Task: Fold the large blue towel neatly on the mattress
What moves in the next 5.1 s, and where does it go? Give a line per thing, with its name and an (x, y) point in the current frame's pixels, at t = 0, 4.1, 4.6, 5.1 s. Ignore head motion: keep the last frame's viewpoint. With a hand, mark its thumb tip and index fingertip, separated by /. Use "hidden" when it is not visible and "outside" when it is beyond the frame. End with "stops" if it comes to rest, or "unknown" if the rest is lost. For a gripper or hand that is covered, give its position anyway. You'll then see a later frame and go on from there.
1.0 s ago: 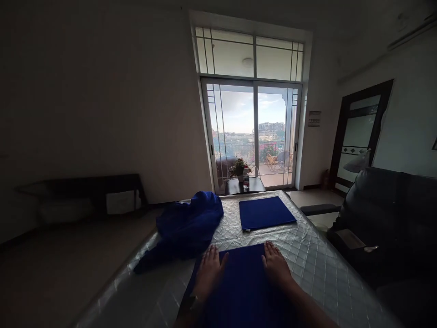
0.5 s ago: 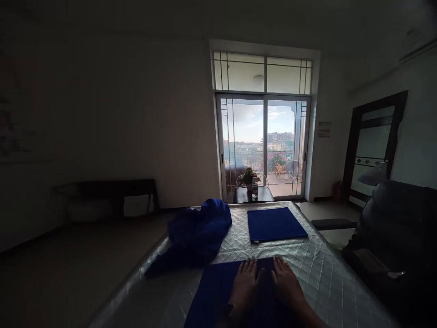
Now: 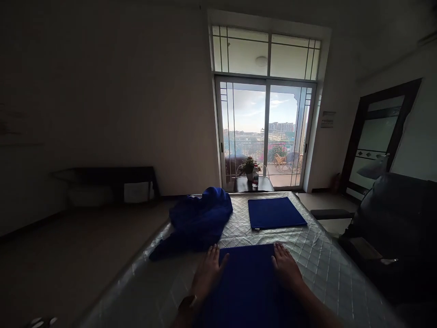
large blue towel: (247, 285) hidden hidden (254, 316)

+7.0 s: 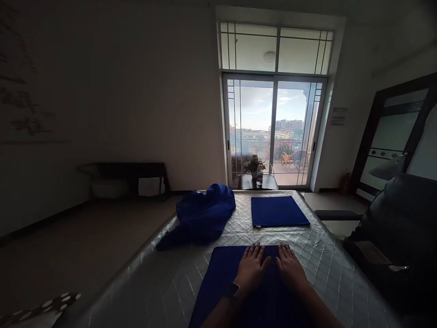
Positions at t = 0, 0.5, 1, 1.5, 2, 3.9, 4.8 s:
left hand: (269, 259)/(264, 247) (220, 256)/(217, 247) (208, 252)/(212, 251) (212, 252)/(213, 252) (213, 243)/(215, 235) (232, 251)/(229, 243) (261, 253)/(256, 242)
right hand: (279, 259)/(277, 246) (283, 258)/(281, 250) (289, 253)/(288, 246) (289, 247)/(288, 248) (286, 241)/(285, 239) (276, 253)/(280, 241) (278, 254)/(281, 241)

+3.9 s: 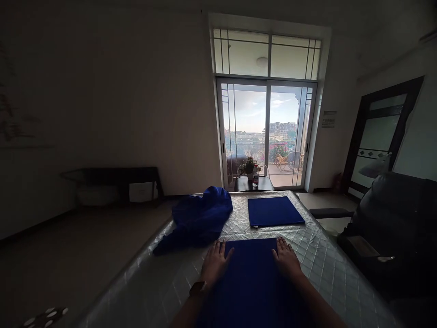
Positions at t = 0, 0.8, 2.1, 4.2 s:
left hand: (231, 251)/(228, 244) (259, 251)/(254, 242) (230, 249)/(221, 241) (247, 276)/(241, 259)
right hand: (273, 251)/(277, 239) (275, 252)/(278, 239) (273, 260)/(277, 248) (278, 286)/(280, 267)

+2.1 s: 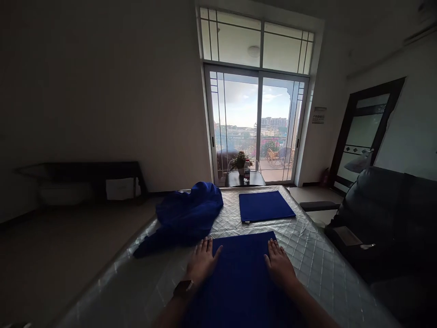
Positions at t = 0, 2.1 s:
left hand: (220, 247)/(211, 238) (239, 273)/(232, 256)
right hand: (266, 255)/(269, 242) (271, 281)/(272, 262)

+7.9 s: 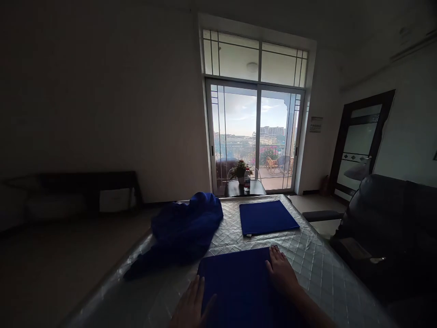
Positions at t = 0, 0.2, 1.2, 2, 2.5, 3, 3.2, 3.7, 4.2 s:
large blue towel: (238, 288) (237, 288) (241, 294) (242, 293) (244, 299) (246, 306) (244, 310) (241, 306) (250, 300)
left hand: (210, 299)/(201, 280) (207, 296)/(199, 279) (213, 268)/(201, 259) (212, 270)/(200, 260) (284, 276)/(274, 262) (216, 291)/(206, 275) (214, 292)/(202, 276) (212, 295)/(202, 276) (242, 289)/(233, 270)
right hand: (267, 262)/(270, 248) (268, 261)/(271, 247) (269, 262)/(271, 249) (271, 273)/(274, 258) (276, 276)/(273, 259) (274, 273)/(275, 258) (274, 273)/(275, 258) (273, 293)/(274, 272) (276, 295)/(278, 274)

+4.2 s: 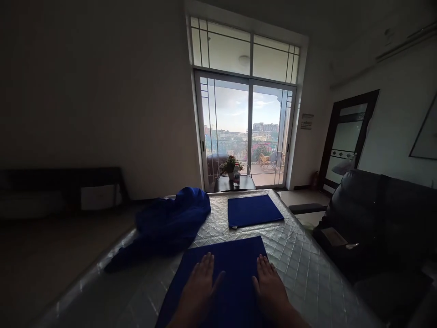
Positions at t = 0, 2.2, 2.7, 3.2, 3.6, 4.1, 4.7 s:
large blue towel: (229, 283) (222, 285) (221, 284) (223, 280) (221, 279) (222, 282) (219, 278)
left hand: (221, 274)/(214, 258) outside/(205, 297) unknown
right hand: (253, 277)/(257, 260) (261, 313)/(257, 290) (257, 306)/(255, 283) (252, 273)/(257, 257) (253, 272)/(256, 256) (251, 271)/(256, 255) (247, 252)/(250, 240)

